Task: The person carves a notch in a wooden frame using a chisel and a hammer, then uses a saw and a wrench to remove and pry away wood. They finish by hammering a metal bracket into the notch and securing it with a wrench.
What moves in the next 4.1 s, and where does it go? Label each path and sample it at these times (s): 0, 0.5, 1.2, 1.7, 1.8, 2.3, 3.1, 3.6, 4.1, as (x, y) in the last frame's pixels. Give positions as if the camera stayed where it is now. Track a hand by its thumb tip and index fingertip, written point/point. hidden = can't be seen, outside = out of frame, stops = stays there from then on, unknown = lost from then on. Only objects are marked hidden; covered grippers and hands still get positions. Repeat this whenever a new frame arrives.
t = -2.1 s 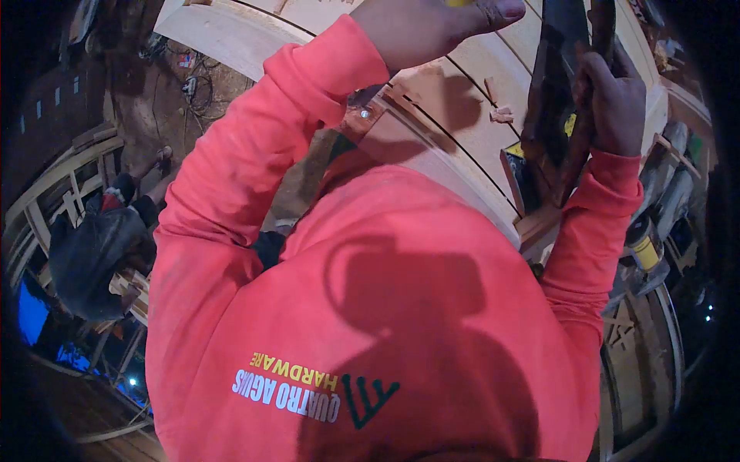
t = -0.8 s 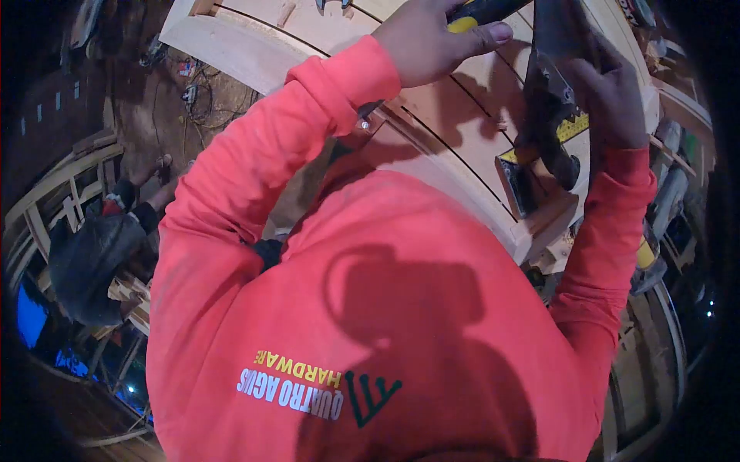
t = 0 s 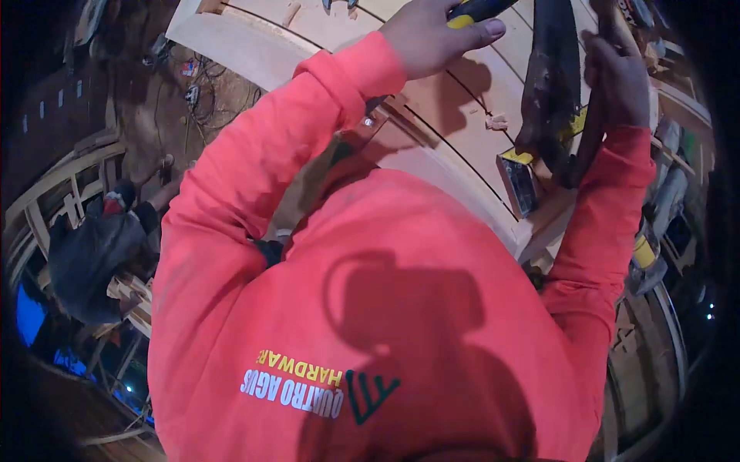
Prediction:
chisel with yellow and black handle: (458, 22) (450, 21) (423, 50) (420, 57) (419, 54) (424, 51) (451, 59) (363, 20) (332, 47)
claw hammer with wooden handle: (604, 64) (562, 63) (592, 129) (629, 114) (624, 91) (589, 31) (587, 72) (625, 142) (543, 140)
left hand: (502, 31)/(483, 25) (493, 26)/(482, 28) outside outside/(483, 14) outside/(479, 10) outside/(476, 15) outside/(493, 49) outside outside
right hand: (581, 37)/(577, 22) (546, 68)/(533, 32) (572, 127)/(578, 105) (623, 59)/(624, 62) (620, 32)/(625, 34) (566, 19)/(568, 11) (573, 58)/(579, 23) (614, 121)/(617, 117) (523, 147)/(534, 127)

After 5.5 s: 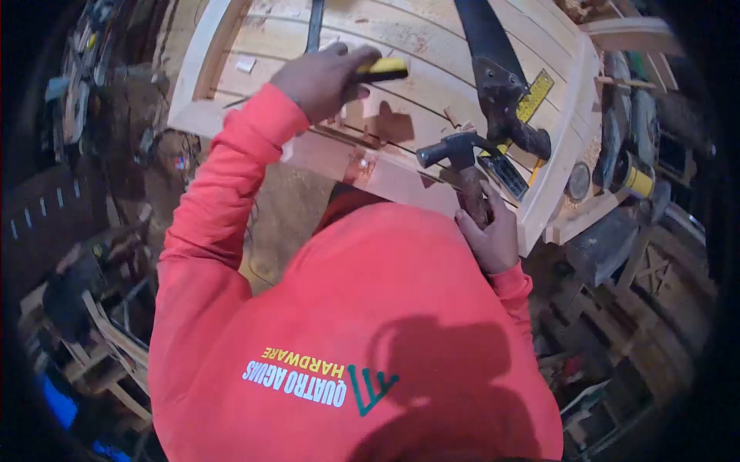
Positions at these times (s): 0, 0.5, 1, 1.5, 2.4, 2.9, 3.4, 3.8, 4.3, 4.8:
claw hammer with wooden handle: (474, 202) (471, 202) (471, 214) (469, 196) (463, 157) (481, 114) (498, 104) (528, 90) (557, 93) (514, 106)
large dark metal combination wrench: (317, 18) (317, 18) (318, 10) (285, 8) (272, 185) (289, 201) (292, 213) (279, 216) (280, 223) (287, 226)
left hand: (365, 91)/(372, 58) (368, 94)/(381, 72) (331, 3)/(304, 1) outside (279, 163)/(293, 183) (300, 178)/(311, 195) (305, 187)/(311, 207) (284, 190)/(297, 206) (294, 199)/(306, 210) (303, 207)/(308, 219)
right hand: (462, 212)/(477, 180) (471, 215)/(487, 198) (466, 321)/(480, 273) (464, 211)/(471, 170) (462, 176)/(457, 130) (459, 131)/(458, 88) (476, 118)/(468, 85) (493, 75)/(498, 41) (536, 49)/(536, 33) (492, 110)/(487, 64)

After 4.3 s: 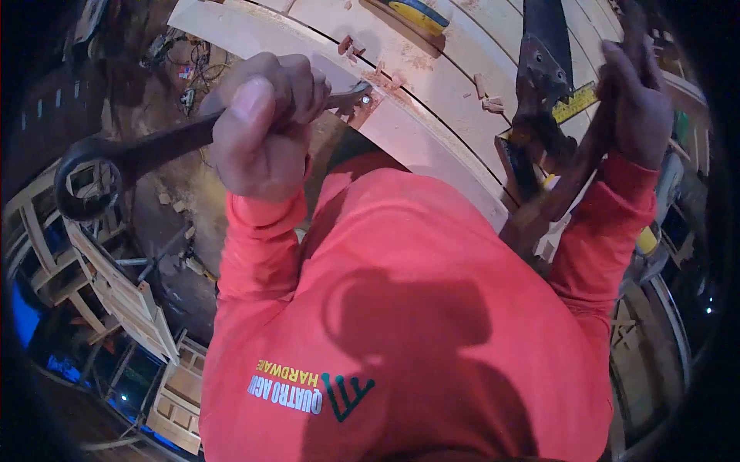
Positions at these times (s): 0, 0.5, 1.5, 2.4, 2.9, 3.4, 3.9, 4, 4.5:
claw hammer with wooden handle: (613, 104) (564, 94) (576, 81) (538, 121) (494, 90) (562, 78) (498, 74) (508, 79) (571, 87)
large dark metal combination wrench: (220, 127) (226, 132) (204, 86) (267, 83) (255, 50) (276, 9) outside outside outside
left hand: (247, 97)/(268, 123) (254, 109)/(266, 134) (271, 44)/(275, 90) (311, 38)/(308, 81) (304, 7)/(300, 59) outside/(309, 32) outside/(313, 14) outside/(325, 16) outside/(334, 29)
right hand: (606, 49)/(608, 36) (538, 87)/(547, 39) (554, 49)/(551, 32) (529, 130)/(544, 85) (501, 108)/(488, 59) (546, 54)/(545, 9) (505, 81)/(495, 39) (507, 93)/(495, 47) (555, 73)/(568, 31)

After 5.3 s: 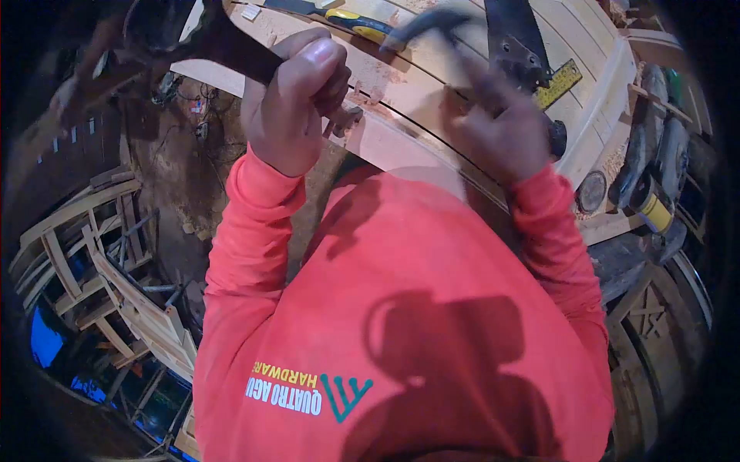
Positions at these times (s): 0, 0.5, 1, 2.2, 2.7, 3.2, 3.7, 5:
claw hammer with wooden handle: (488, 92) (525, 99) (489, 74) (466, 95) (537, 131) (460, 167) (395, 245) (238, 198)
large dark metal combination wrench: (268, 67) (249, 73) (255, 51) (302, 35) (163, 93) (284, 141) (325, 87) (252, 138)
left hand: (317, 52)/(322, 78) (279, 45)/(282, 82) (301, 31)/(295, 72) (313, 5)/(325, 21) (190, 89)/(204, 82) (266, 124)/(287, 106) outside/(448, 40) (289, 289)/(301, 208)
right hand: (477, 101)/(475, 62) (517, 105)/(525, 51) (475, 94)/(468, 49) (467, 98)/(464, 52) (521, 140)/(541, 98) (444, 183)/(461, 160) (389, 228)/(405, 235) (257, 196)/(268, 201)

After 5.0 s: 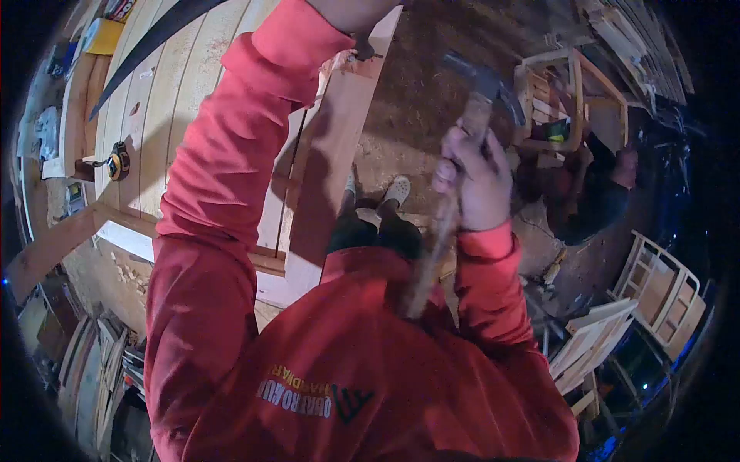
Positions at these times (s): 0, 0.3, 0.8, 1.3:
claw hammer with wooden handle: (460, 167) (427, 168) (446, 166) (474, 129)
large dark metal combination wrench: (363, 46) (361, 52) (339, 59) (327, 63)
right hand: (453, 136)/(457, 130) (427, 130)/(432, 125) (442, 131)/(448, 127) (466, 97)/(471, 93)

